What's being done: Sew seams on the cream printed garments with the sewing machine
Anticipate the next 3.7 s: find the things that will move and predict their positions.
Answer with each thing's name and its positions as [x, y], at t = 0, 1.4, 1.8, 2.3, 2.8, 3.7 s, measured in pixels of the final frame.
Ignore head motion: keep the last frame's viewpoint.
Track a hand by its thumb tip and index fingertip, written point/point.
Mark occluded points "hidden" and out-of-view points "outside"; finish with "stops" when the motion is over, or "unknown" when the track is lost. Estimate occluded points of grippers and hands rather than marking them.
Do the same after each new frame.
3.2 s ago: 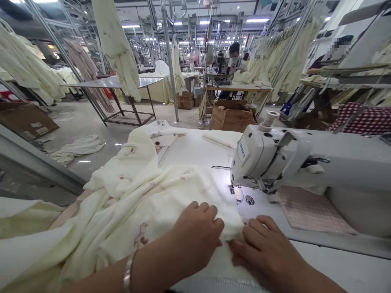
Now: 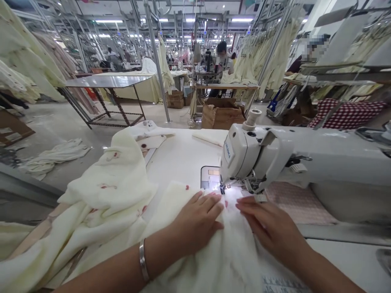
cream printed garment: [150, 220] [144, 212] [138, 212] [140, 214] [143, 207] [145, 211]
left hand: [218, 223]/[224, 209] [219, 201]/[217, 184] [217, 202]/[216, 184] [223, 215]/[216, 208] [210, 188]/[208, 191] [228, 208]/[222, 189]

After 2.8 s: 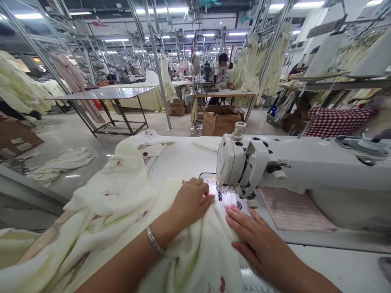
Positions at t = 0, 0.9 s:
left hand: [208, 194]/[206, 197] [226, 215]/[220, 196]
right hand: [236, 242]/[225, 220] [235, 221]/[231, 204]

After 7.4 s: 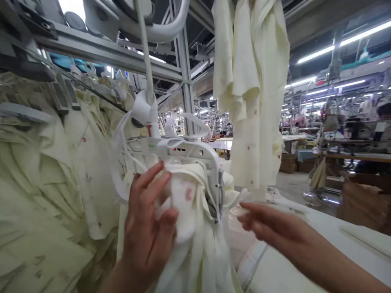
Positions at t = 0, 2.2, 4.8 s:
left hand: [167, 210]/[163, 179] outside outside

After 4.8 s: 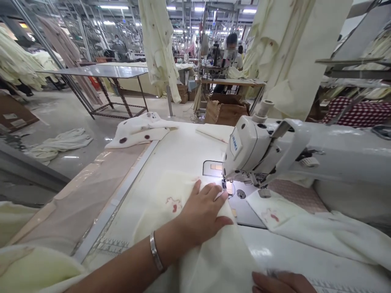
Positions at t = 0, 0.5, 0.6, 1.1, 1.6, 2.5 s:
cream printed garment: [195, 240] [197, 236] [197, 235] [187, 233] [189, 219] [183, 222]
left hand: [233, 220]/[230, 195] [232, 216]/[229, 193] [232, 216]/[229, 193] [232, 250]/[226, 216] [215, 199]/[218, 176] [209, 185]/[207, 181]

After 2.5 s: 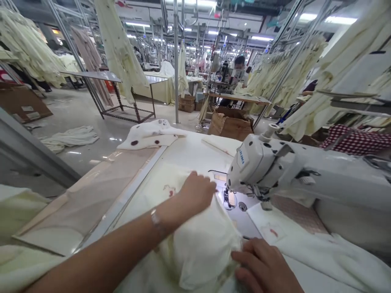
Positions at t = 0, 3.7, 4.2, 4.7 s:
cream printed garment: [186, 228] [189, 242] [195, 248] [197, 240]
left hand: [213, 194]/[211, 190] [220, 205]/[218, 203] [237, 233]/[230, 204] [229, 214]/[222, 211]

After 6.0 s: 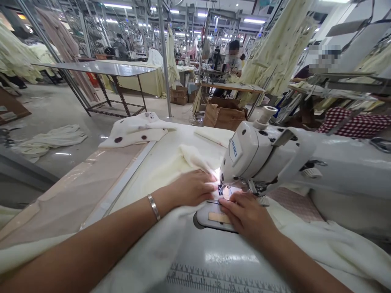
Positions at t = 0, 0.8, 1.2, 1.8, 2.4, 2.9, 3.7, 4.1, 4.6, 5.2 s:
cream printed garment: [162, 216] [164, 274] hidden [143, 282] [162, 241] [160, 248] [166, 258] [168, 256] [166, 252] [166, 248]
left hand: [216, 194]/[216, 193] [203, 207]/[202, 201] unknown
right hand: [227, 207]/[220, 201] outside unknown

